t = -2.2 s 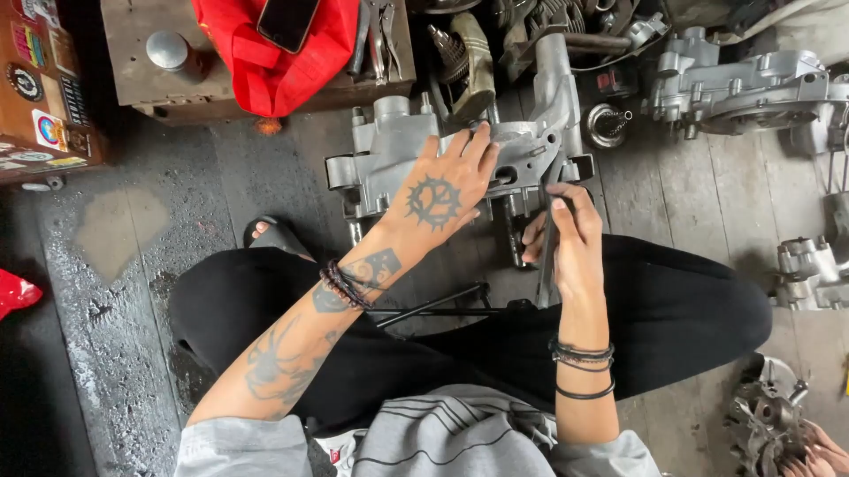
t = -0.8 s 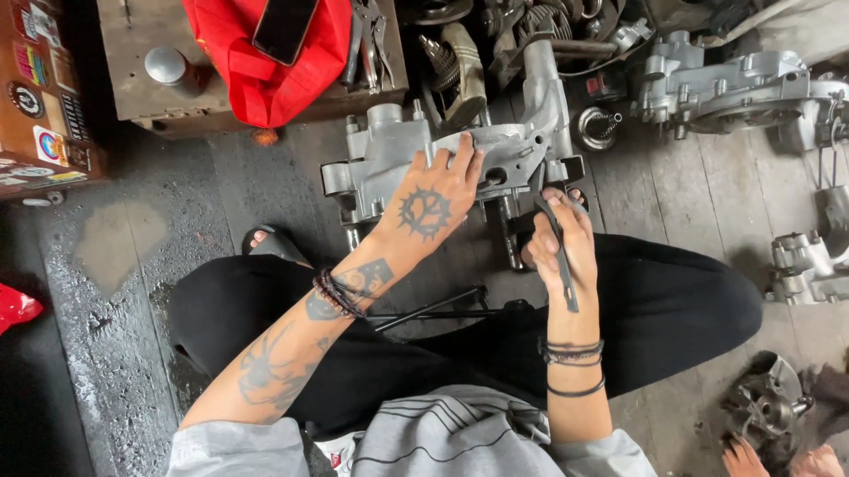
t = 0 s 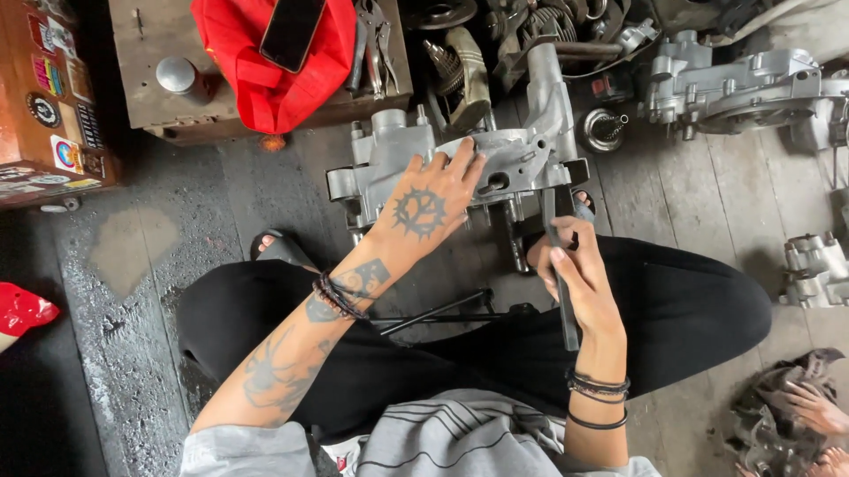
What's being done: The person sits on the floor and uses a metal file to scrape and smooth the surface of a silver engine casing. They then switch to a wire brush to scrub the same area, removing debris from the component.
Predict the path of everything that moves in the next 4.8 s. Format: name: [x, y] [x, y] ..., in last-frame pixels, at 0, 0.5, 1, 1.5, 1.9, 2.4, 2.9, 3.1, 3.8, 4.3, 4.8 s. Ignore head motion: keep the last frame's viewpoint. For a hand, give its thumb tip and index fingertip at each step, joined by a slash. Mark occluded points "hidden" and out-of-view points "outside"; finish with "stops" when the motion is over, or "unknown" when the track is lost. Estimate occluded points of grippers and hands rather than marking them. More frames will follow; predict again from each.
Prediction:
dark metal hand file: [560, 269] [557, 232] [552, 235] [559, 285] [560, 282] [569, 257] [548, 230] [549, 236] [540, 192] stops
left hand: [459, 214]/[476, 162] [459, 215]/[476, 161] [453, 220]/[476, 160] [462, 216]/[474, 155] [465, 213]/[471, 157] [470, 199]/[467, 158] [467, 196]/[475, 155] [460, 203]/[474, 157] [451, 199]/[454, 128] [450, 212]/[456, 136] [449, 208]/[455, 132]
right hand: [556, 248]/[552, 228] [556, 196]/[546, 185] [548, 206]/[540, 198] [546, 274]/[559, 228] [547, 274]/[559, 227] [568, 241]/[569, 206] [549, 218]/[543, 192] [549, 221]/[547, 194] [528, 185]/[508, 169] [522, 181]/[505, 169] [521, 187]/[503, 176]

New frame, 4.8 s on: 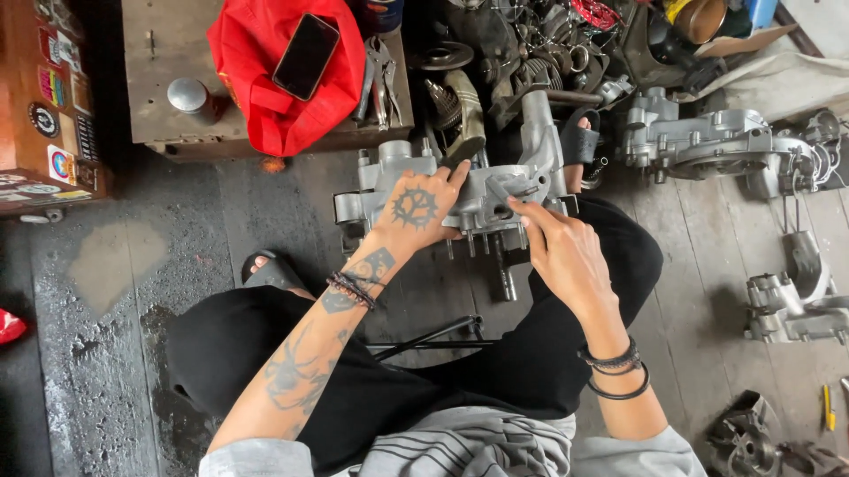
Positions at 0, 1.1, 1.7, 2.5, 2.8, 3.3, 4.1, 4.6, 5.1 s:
dark metal hand file: [540, 229] [526, 233] [523, 230] [531, 239] [528, 229] [533, 239] [567, 162] [551, 162] [555, 162]
right hand: [526, 219]/[509, 208] [521, 221]/[494, 209] [514, 216]/[497, 208] [520, 229]/[502, 219] [517, 221]/[495, 205] [524, 231]/[502, 222] [519, 165]/[530, 164] [503, 169]/[521, 163] [504, 174]/[525, 167]

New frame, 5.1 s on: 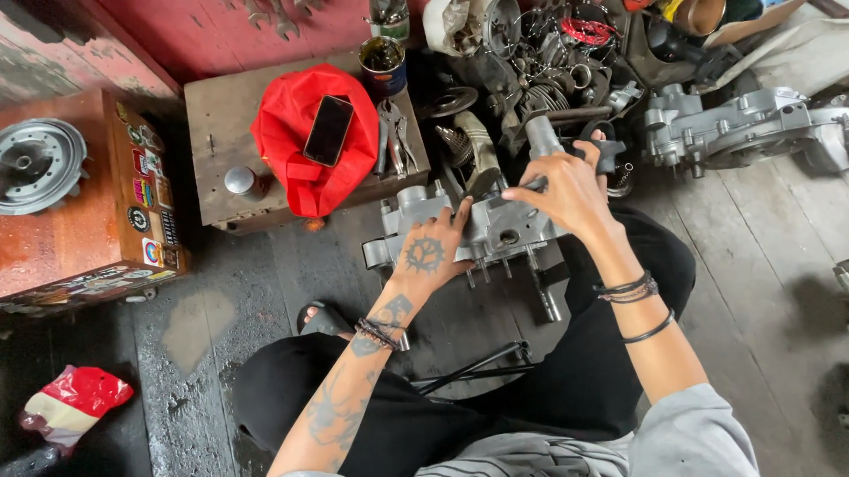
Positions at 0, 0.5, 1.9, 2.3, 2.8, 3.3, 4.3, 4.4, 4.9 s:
dark metal hand file: [552, 179] [580, 176] [573, 178] [577, 177] [577, 175] [570, 175] [566, 182] [571, 188] [595, 250]
right hand: [505, 198]/[525, 188] [522, 194]/[542, 187] [516, 191]/[536, 183] [517, 188]/[536, 180] [524, 190]/[542, 182] [519, 199]/[533, 189] [516, 200]/[533, 191] [519, 206]/[531, 193] [545, 246]/[551, 246]

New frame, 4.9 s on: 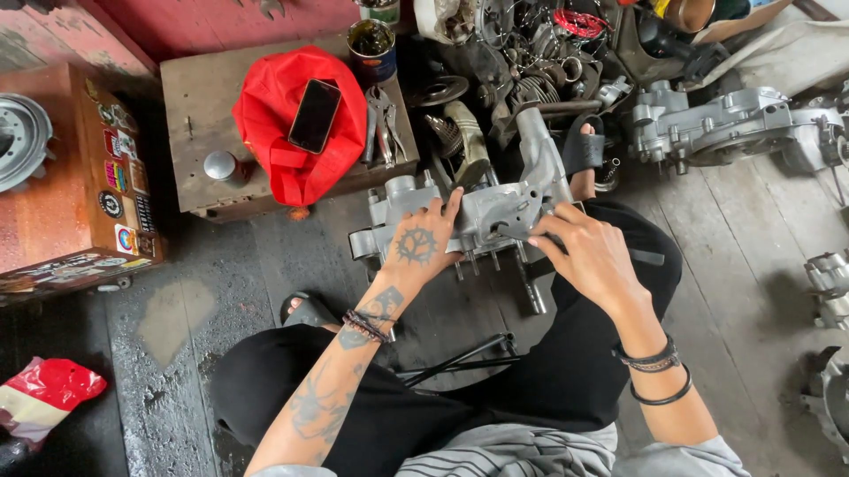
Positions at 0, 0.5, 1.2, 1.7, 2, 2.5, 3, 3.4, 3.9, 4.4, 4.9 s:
dark metal hand file: [584, 244] [577, 235] [559, 247] [580, 242] [569, 245] [580, 235] [578, 260] [592, 235] [588, 230] [561, 263] [527, 258]
right hand: [534, 238]/[540, 239] [532, 238]/[537, 228] [509, 245]/[521, 245] [528, 240]/[539, 238] [521, 243]/[531, 242] [540, 239]/[548, 234] [536, 245]/[545, 244] [550, 241]/[558, 234] [526, 239]/[536, 238] [553, 245]/[553, 245] [528, 248]/[520, 248]

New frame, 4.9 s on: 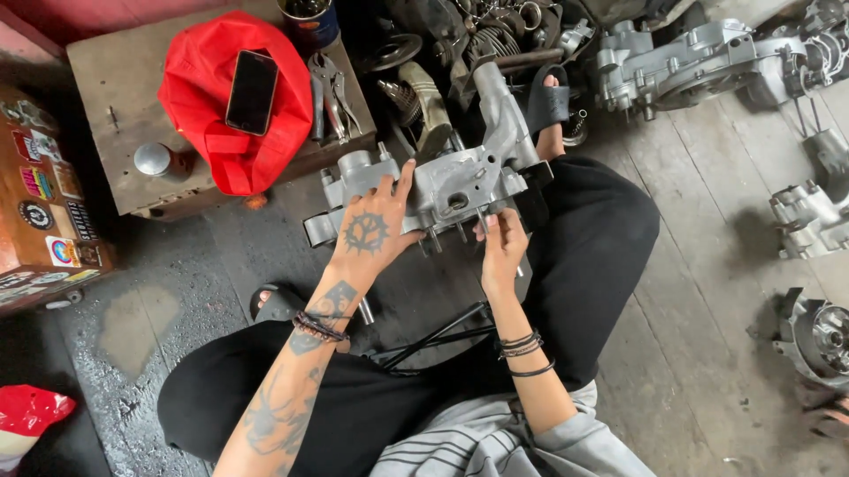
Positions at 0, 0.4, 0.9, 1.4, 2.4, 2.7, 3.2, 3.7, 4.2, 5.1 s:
dark metal hand file: [494, 227] [486, 223] [484, 228] [469, 236] [464, 237] [453, 249] [496, 244] [489, 252] [483, 237] [477, 233]
right hand: [493, 216]/[486, 216] [487, 215]/[478, 219] [511, 207]/[496, 206] [491, 213]/[478, 205] [487, 217]/[473, 216] [477, 227]/[462, 228] [507, 234]/[510, 209] [508, 246]/[494, 226] [497, 218]/[485, 221] [508, 217]/[495, 218]

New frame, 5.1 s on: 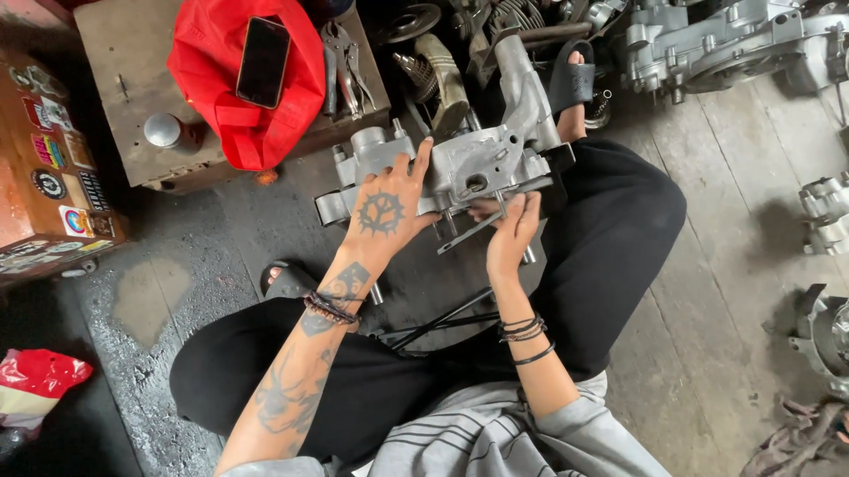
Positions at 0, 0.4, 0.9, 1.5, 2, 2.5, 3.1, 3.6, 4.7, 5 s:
dark metal hand file: [494, 217] [508, 210] [480, 227] [484, 227] [495, 220] [481, 220] [497, 220] [481, 231] [523, 203] [529, 201]
right hand: [527, 201]/[513, 202] [542, 192]/[527, 188] [509, 207]/[504, 197] [507, 205]/[496, 208] [518, 203]/[504, 201] [505, 213]/[515, 191] [530, 196]/[512, 186] [515, 203]/[493, 200] [529, 195]/[519, 198] [531, 192]/[523, 200]

